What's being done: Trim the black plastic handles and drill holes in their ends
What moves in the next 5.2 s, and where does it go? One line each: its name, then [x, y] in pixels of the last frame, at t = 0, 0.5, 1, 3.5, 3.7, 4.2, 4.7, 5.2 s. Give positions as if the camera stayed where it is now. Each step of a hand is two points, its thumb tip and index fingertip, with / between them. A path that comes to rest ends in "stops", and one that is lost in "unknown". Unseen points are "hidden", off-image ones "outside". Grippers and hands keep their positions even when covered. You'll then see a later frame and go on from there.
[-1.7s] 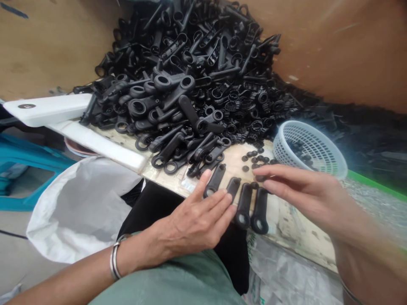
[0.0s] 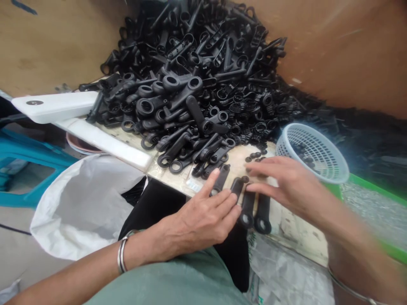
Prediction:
small round black cap: hidden [250, 169] [263, 167] [232, 164] stops
left hand: [232, 213]/[239, 207] [222, 209]/[231, 199] [218, 207]/[226, 202] [274, 241]/[276, 226] [267, 233]/[271, 222] [264, 226]/[269, 222] [266, 224]/[271, 223] [255, 222]/[267, 221]
right hand: [251, 179]/[247, 172] [251, 170]/[248, 170] [265, 167]/[256, 162] unknown

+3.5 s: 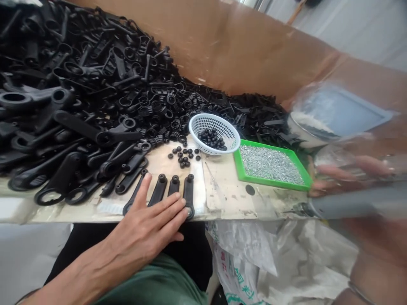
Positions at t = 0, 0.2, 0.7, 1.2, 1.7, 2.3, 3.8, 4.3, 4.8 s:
left hand: [186, 228]/[189, 213] [179, 224]/[183, 212] [179, 218]/[184, 212] [182, 215]/[187, 211] [174, 218]/[185, 212] [178, 215]/[186, 213] [177, 218]/[195, 210] [176, 220]/[195, 210] [181, 216]/[194, 212]

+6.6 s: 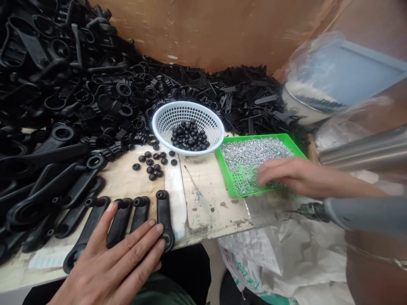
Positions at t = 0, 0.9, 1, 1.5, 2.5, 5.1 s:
gray electric screwdriver: [364, 214] [364, 214] [364, 214] [364, 214] [364, 214] [334, 159]

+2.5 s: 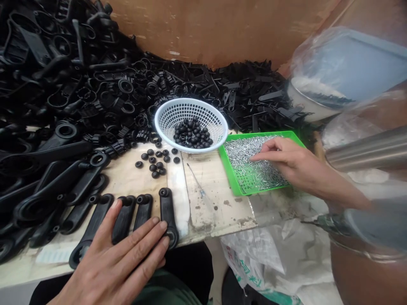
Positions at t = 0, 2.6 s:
gray electric screwdriver: [371, 229] [345, 156]
right hand: [264, 160]/[245, 167] [379, 102]/[358, 125]

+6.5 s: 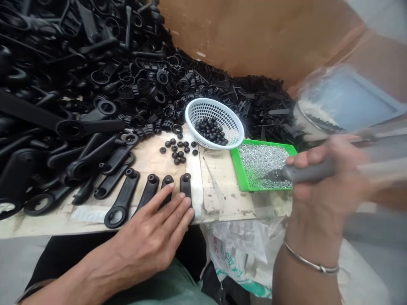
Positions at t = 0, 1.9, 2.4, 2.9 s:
gray electric screwdriver: [331, 168] hidden [210, 187] [177, 173]
left hand: [180, 227]/[195, 212] [165, 205]/[166, 207] [166, 235]/[160, 219] [158, 232]/[160, 223]

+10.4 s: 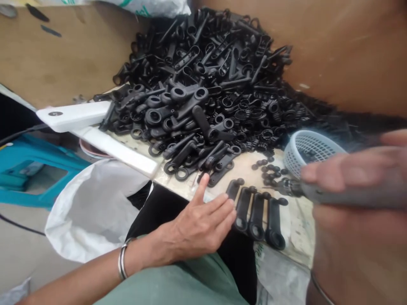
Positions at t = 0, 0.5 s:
gray electric screwdriver: [356, 195] [312, 170]
right hand: [362, 146]/[373, 142] [305, 139]/[313, 146]

